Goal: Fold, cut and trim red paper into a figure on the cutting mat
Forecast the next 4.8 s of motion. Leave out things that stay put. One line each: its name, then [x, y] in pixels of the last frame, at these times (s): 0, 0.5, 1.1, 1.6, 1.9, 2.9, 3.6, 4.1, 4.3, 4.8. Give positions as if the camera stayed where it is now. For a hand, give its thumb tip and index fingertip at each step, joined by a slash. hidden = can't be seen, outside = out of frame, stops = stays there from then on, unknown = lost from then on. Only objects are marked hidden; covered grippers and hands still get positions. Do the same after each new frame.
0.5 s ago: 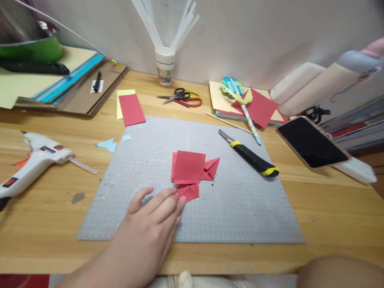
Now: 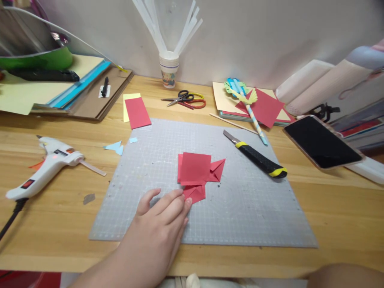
folded red paper figure: [197, 174] [197, 173] [197, 173] [197, 174] [198, 175] [196, 176] [199, 173] [228, 174] [220, 163] [188, 142]
left hand: [186, 215]/[196, 204] [185, 216]/[196, 204] [193, 218]/[194, 211] [172, 230]/[176, 227] [173, 231]/[182, 216] [187, 175]/[180, 151] [187, 173]/[175, 155] [203, 183]/[196, 165] [208, 174]/[200, 182] [191, 154]/[185, 158]

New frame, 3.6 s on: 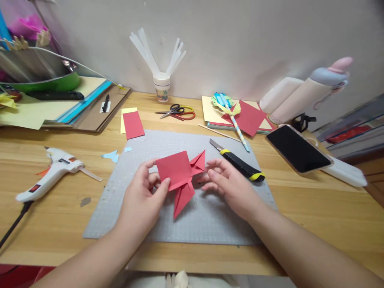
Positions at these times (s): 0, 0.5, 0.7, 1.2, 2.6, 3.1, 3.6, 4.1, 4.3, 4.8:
folded red paper figure: [181, 178] [203, 178] [196, 168] [171, 151] [182, 164] [179, 164] [179, 165] [181, 160] stops
left hand: [170, 178]/[161, 162] [181, 185]/[178, 170] [186, 178]/[181, 185] [172, 161]/[170, 165] [181, 176]/[177, 187] [184, 178]/[178, 193] [185, 177]/[180, 194] [186, 180]/[178, 191] stops
right hand: [206, 171]/[202, 162] [199, 181]/[193, 176] [202, 170]/[197, 152] [189, 165]/[188, 171] [185, 171]/[186, 182] [194, 161]/[191, 174] [193, 162]/[189, 171] stops

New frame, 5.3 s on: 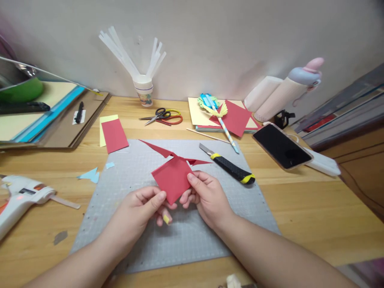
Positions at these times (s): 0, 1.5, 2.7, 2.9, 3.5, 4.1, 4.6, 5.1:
folded red paper figure: [173, 174] [165, 178] [135, 160] [132, 160] [140, 170] [152, 178] [154, 180] [155, 180]
black-handled scissors: [158, 115] [158, 115] [156, 116] [157, 107] [174, 240] [169, 244] stops
left hand: [173, 191]/[171, 206] [174, 198]/[166, 206] [146, 174]/[138, 186] [143, 172]/[134, 186] [151, 187]/[134, 203] [157, 197]/[152, 203] [159, 198]/[156, 204] [159, 198]/[159, 199]
right hand: [189, 173]/[184, 180] [180, 183]/[178, 181] [154, 117]/[154, 112] [157, 112]/[160, 108] [168, 250]/[167, 247] [164, 259]/[163, 249] [163, 260]/[163, 249] [162, 262]/[163, 251]

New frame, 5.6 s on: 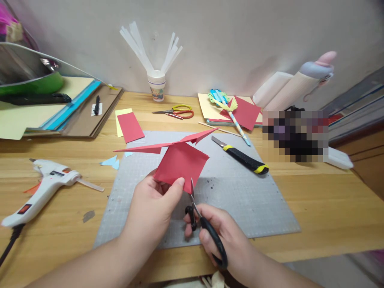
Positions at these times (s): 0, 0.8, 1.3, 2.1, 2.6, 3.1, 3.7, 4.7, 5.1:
folded red paper figure: [179, 162] [179, 159] [188, 167] [184, 168] [189, 173] [189, 178] [194, 182] stops
black-handled scissors: [198, 216] [197, 214] [202, 213] [198, 212] [201, 210] [200, 212] [204, 210] stops
left hand: [184, 176]/[181, 179] [184, 175]/[180, 178] [195, 183]/[190, 189] [188, 173]/[181, 184] [194, 180]/[190, 188] [191, 176]/[184, 182] [194, 181]/[193, 185] [194, 181]/[192, 181] [195, 181]/[192, 180]
right hand: [195, 227]/[187, 227] [188, 228]/[195, 232] [201, 224]/[195, 226] [187, 223]/[195, 227] [195, 218]/[197, 226] [188, 223]/[195, 224] [194, 216]/[199, 224] [196, 214]/[199, 224] [198, 214]/[200, 223]

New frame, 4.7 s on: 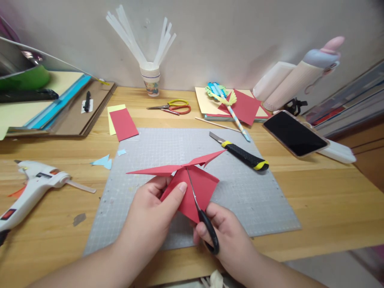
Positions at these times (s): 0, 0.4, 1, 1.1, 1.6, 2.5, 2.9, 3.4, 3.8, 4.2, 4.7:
folded red paper figure: [189, 182] [187, 182] [176, 169] [181, 174] [196, 192] [192, 196] [184, 190] [181, 190] [182, 188] stops
black-handled scissors: [200, 212] [200, 211] [228, 200] [237, 186] [247, 182] stops
left hand: [188, 182]/[187, 181] [189, 182]/[187, 180] [181, 171]/[176, 175] [187, 174]/[182, 177] [196, 189]/[188, 190] [194, 180]/[185, 173] [180, 178]/[171, 159] [170, 188]/[179, 183] [176, 200]/[182, 172] [172, 200]/[186, 176] [173, 198]/[177, 189]
right hand: [190, 218]/[195, 226] [193, 219]/[196, 226] [233, 212]/[234, 206] [244, 195]/[246, 195] [214, 193]/[195, 188] [213, 203]/[207, 219] [204, 186]/[198, 191] [196, 189]/[182, 186] [195, 189]/[182, 184] [196, 188]/[182, 184] [197, 189]/[185, 188]

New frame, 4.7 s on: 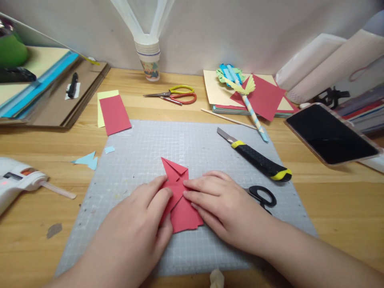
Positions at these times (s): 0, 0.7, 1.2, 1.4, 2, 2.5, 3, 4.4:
left hand: [166, 213]/[172, 199] [164, 209]/[181, 189] [167, 214]/[174, 189] [170, 211]/[177, 189] [169, 190]/[161, 190] [168, 184]/[164, 178] [169, 184]/[164, 176] [165, 208]/[178, 198]
right hand: [196, 204]/[182, 200] [196, 202]/[182, 191] [196, 202]/[183, 194] [197, 203]/[180, 195] [196, 205]/[182, 199] [195, 205]/[182, 200] [198, 204]/[183, 202] [198, 202]/[183, 198]

